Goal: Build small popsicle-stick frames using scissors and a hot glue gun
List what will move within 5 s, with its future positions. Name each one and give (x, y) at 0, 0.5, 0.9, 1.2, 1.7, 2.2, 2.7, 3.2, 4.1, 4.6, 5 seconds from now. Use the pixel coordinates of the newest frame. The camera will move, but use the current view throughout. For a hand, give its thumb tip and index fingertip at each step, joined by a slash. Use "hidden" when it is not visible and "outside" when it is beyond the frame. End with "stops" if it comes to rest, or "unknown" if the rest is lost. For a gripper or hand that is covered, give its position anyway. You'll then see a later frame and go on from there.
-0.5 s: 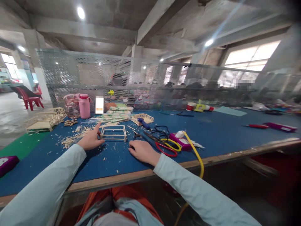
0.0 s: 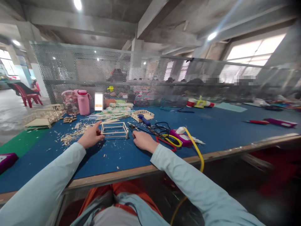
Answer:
long thin wooden stick: hidden hidden (113, 119) (114, 119) (108, 122) (110, 124) (115, 122) (124, 122) (115, 133) stops
long thin wooden stick: hidden hidden hidden hidden hidden hidden hidden (121, 120) (123, 120) (122, 108) (123, 123)
left hand: (104, 136)/(103, 123) (84, 122)/(83, 120) (95, 124)/(96, 123) (96, 125)/(96, 126) (93, 113)/(93, 114) (92, 124)/(92, 122) (98, 121)/(98, 115) (110, 128)/(109, 129) (103, 136)/(103, 135) (100, 132)/(100, 132) (101, 134)/(101, 132)
right hand: (137, 139)/(134, 138) (132, 120)/(134, 124) (135, 119)/(130, 114) (133, 119)/(130, 114) (123, 119)/(123, 108) (130, 126)/(128, 127) (133, 118)/(132, 119) (132, 118)/(131, 118) (126, 135)/(129, 130) (125, 135)/(131, 129) (127, 127)/(131, 132)

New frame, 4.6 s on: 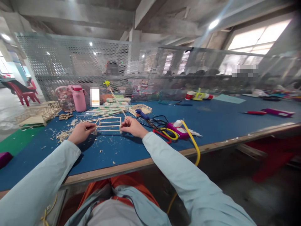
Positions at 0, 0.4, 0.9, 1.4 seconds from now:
long thin wooden stick: (118, 103) (120, 118) (111, 127) (112, 127)
right hand: (122, 130)/(128, 124) (124, 122)/(128, 126) (126, 126)/(129, 130) (126, 126)/(127, 131)

